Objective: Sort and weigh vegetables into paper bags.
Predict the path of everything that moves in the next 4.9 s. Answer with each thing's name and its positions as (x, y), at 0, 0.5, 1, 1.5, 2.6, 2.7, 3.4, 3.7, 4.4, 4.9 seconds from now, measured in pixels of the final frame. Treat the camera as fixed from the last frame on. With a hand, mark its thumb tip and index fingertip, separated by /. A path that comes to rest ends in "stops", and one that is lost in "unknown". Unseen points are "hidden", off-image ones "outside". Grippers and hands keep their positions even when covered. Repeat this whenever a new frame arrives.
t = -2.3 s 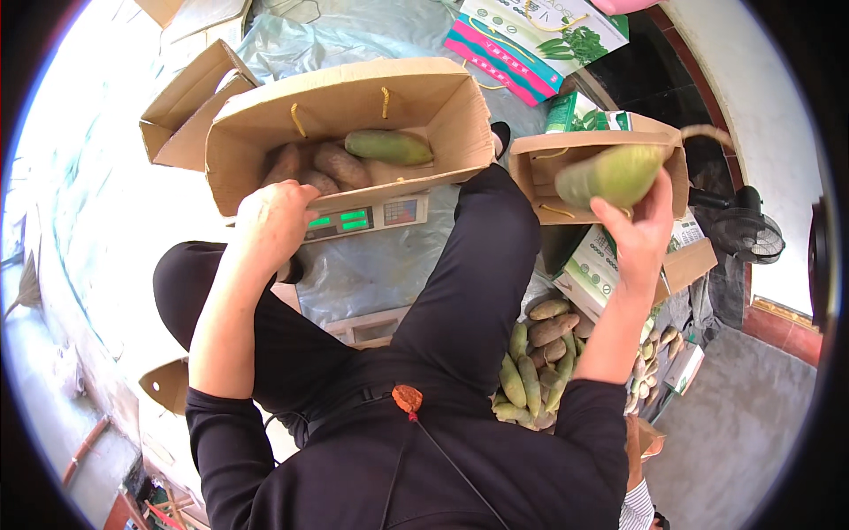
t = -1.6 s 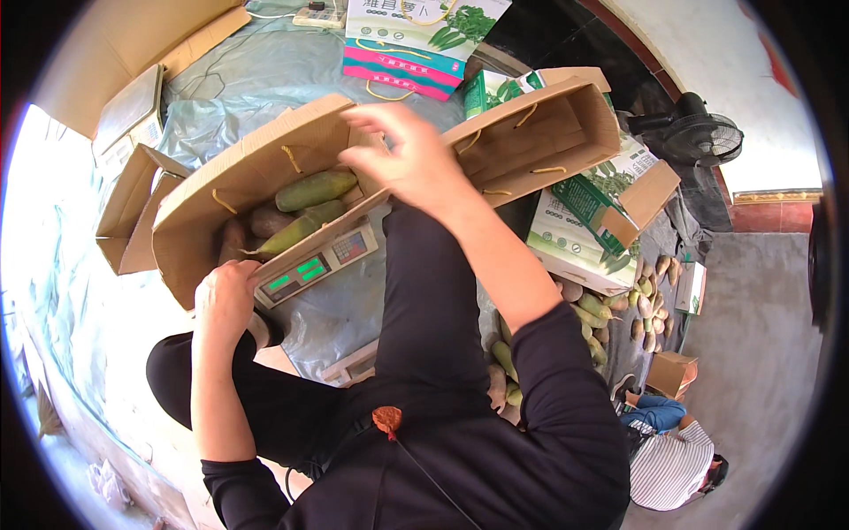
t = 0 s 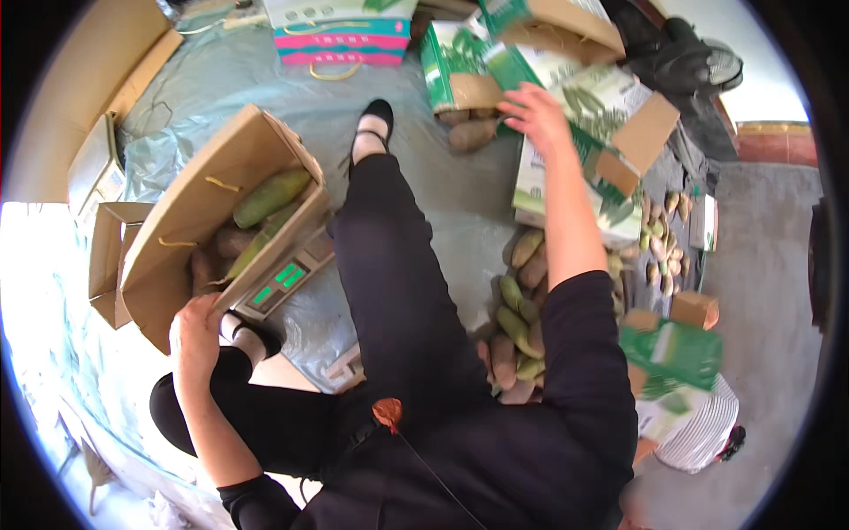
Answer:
empty cardboard gift bag with yellow handles: (554, 29) (534, 19) (509, 8) outside stops
large brown radish: hidden (555, 338) (560, 335) (538, 315) (246, 198) (248, 208) (264, 204) stops
long green radish: hidden hidden hidden hidden hidden hidden hidden hidden (571, 312) (512, 197)
left hand: (213, 315)/(215, 301) (213, 312)/(214, 298) (212, 312)/(212, 298) (218, 311)/(224, 301) (222, 313)/(227, 302) (223, 318)/(227, 304) (220, 313)/(217, 293) (213, 317)/(207, 294) (218, 322)/(212, 307) (213, 325)/(205, 315)
right hand: (526, 84)/(528, 79) (463, 285)/(465, 278) (529, 344)/(528, 324) (511, 324)/(511, 291) (232, 199)/(248, 135) (236, 191)/(245, 142) (473, 239)/(478, 230) (511, 305)/(512, 296) (543, 289)/(547, 278) (537, 229)/(537, 192)

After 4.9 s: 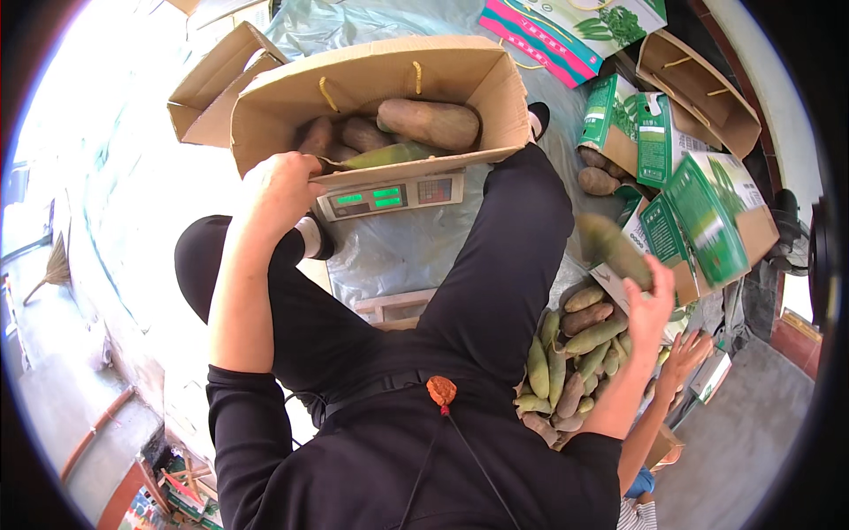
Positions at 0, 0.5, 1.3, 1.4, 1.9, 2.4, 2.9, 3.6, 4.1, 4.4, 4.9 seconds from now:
open cardboard gift bag with yellow handles: (378, 113) (373, 114) (367, 120) (361, 124) (395, 119) (386, 113) (395, 118) (381, 121) (398, 112) (390, 115) (377, 113)
long green radish: (614, 250) (575, 77) (357, 145) (362, 134) stops
green radish with thin root: (594, 335) (594, 335) (594, 335) (594, 335) (594, 335) (594, 335) (602, 343) (595, 334) (554, 330) (542, 311) (544, 307)
left hand: (318, 190)/(312, 176) (318, 190)/(317, 181) (317, 189)/(317, 183) (315, 186)/(316, 177) (305, 169)/(310, 152) (307, 171)/(310, 155) (320, 182)/(322, 164) (307, 183)/(309, 162) (312, 182)/(314, 162) (301, 180)/(305, 162) (299, 171)/(303, 154)
right hand: (631, 284)/(648, 257) (590, 76)/(593, 12) (322, 113)/(328, 75) (382, 94)/(383, 59) (570, 262)/(576, 252) (548, 347)/(544, 349) (559, 345)/(558, 342) (582, 335)/(580, 331) (505, 324)/(503, 328) (488, 318)/(490, 320) (538, 335)/(541, 333)

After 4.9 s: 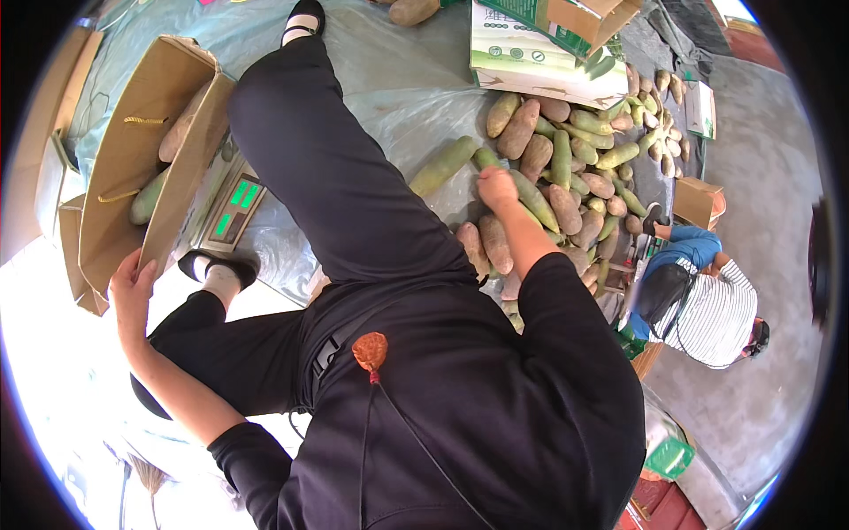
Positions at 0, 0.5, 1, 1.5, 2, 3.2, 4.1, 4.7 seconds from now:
open cardboard gift bag with yellow handles: (153, 166) (155, 170) (150, 170) (145, 166) (140, 179) (138, 167) (156, 152) (124, 297)
dusky green radish: (533, 199) (516, 187) (515, 174) (446, 57) hidden hidden hidden hidden
left hand: (151, 257)/(147, 243) (162, 259)/(156, 245) (161, 260)/(153, 246) (158, 261)/(145, 246) (118, 249)/(116, 245) (88, 264)/(71, 272) (128, 250)/(136, 261) (158, 351)/(165, 352)
right hand: (488, 181)/(491, 177) (521, 200)/(524, 171) (519, 189)/(525, 162) (473, 63)/(486, 20) unknown

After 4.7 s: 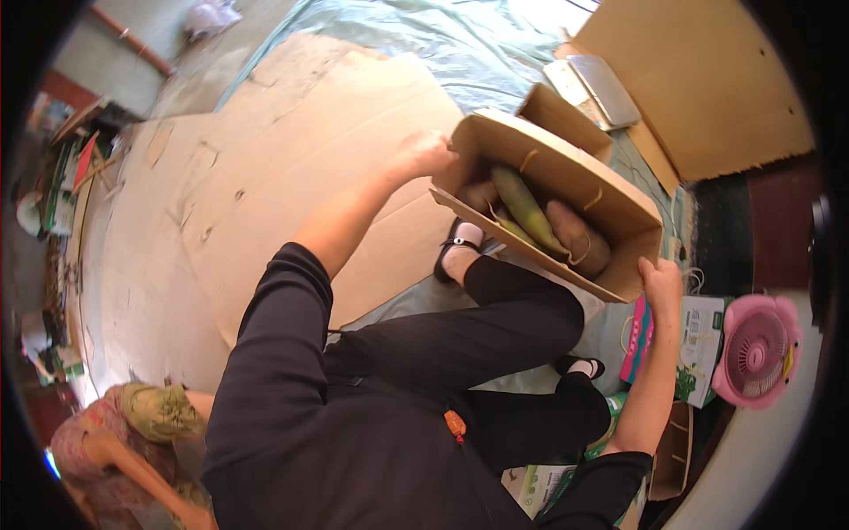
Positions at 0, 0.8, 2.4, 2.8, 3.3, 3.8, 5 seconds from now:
open cardboard gift bag with yellow handles: (547, 209) (298, 258) hidden hidden hidden hidden hidden
green and white printed gift bag: hidden hidden (625, 513) (640, 511) (694, 475) (666, 323) (587, 292)
left hand: (456, 159)/(442, 156) (221, 247)/(213, 241) (386, 254)/(387, 241) (602, 313)/(609, 315) (640, 316)/(646, 319) (649, 291)/(674, 287) (564, 279)/(570, 278)
right hand: (642, 259)/(645, 271) (377, 267)/(394, 271) (625, 505)/(619, 506) (633, 520)/(632, 517) (665, 500)/(667, 490) (611, 359)/(613, 356) (440, 418)/(435, 415)

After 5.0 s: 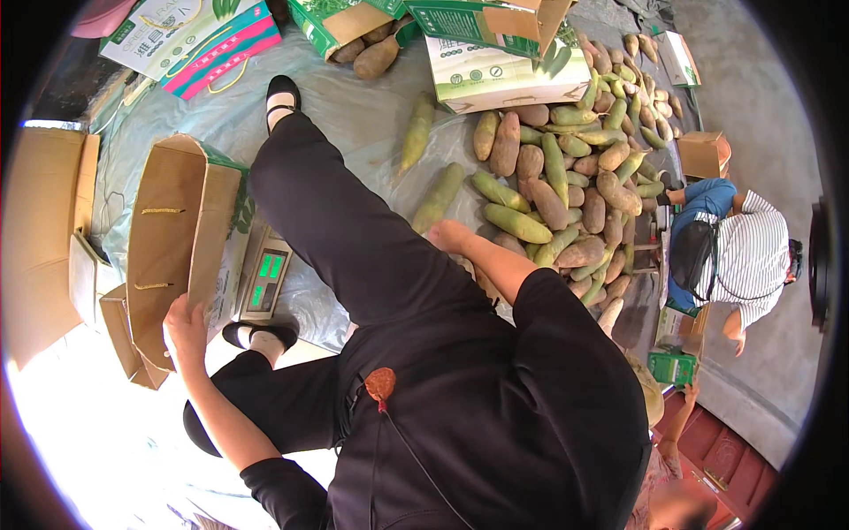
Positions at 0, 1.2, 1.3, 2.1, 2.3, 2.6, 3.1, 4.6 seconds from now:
dusky green radish: (417, 132) (417, 132) (417, 132) (417, 132) (417, 132) (417, 132) (407, 142) (145, 177)
light green radish: (517, 223) (475, 169) (467, 156) (175, 298) (200, 287) hidden hidden (228, 259)
left hand: (196, 309)/(191, 297) (210, 305)/(205, 293) (211, 306)/(206, 293) (215, 310)/(206, 296) (214, 312)/(207, 296) (212, 313)/(207, 298) (210, 324)/(206, 307) (219, 311)/(219, 294)
right hand: (432, 237)/(434, 240) (491, 192)/(495, 163) (483, 180)/(488, 151) (200, 283)/(184, 271) (207, 291)/(197, 280) (159, 281)/(146, 267) (401, 118)/(411, 115) (186, 166)/(151, 145)

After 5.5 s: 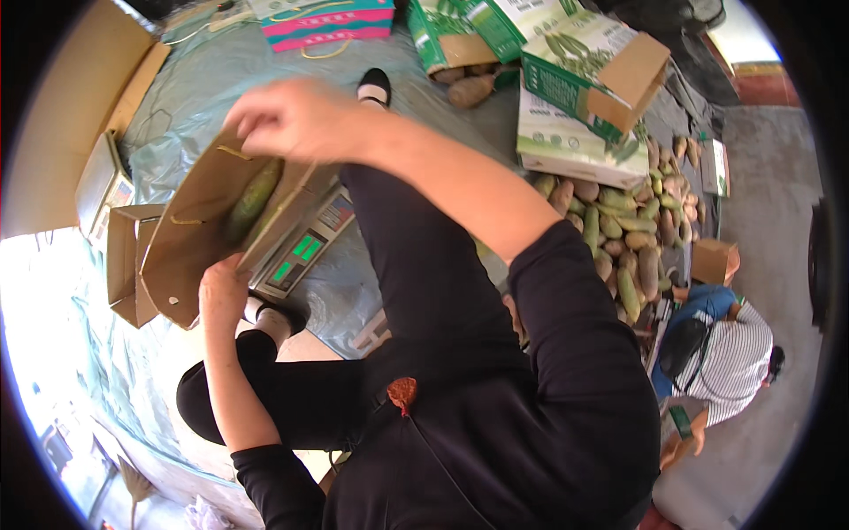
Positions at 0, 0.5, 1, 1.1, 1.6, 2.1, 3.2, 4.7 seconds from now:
green and white printed gift bag: (228, 219) (245, 199) (240, 199) (247, 198) (239, 199) (224, 223) (243, 195) (237, 199)
green radish with thin root: (495, 232) (495, 232) (489, 232) (493, 229) (479, 183) (203, 110) hidden (278, 179)
reddish brown radish: (573, 268) (573, 268) (573, 268) (573, 268) (573, 268) (573, 268) (573, 268) (520, 192)
right hand: (260, 146)/(246, 125) (495, 235)/(498, 237) (494, 243)/(489, 226) (487, 242)/(478, 231) (481, 210)/(491, 184) (246, 141)/(227, 78) (508, 259)/(510, 251) (518, 215)/(527, 194)

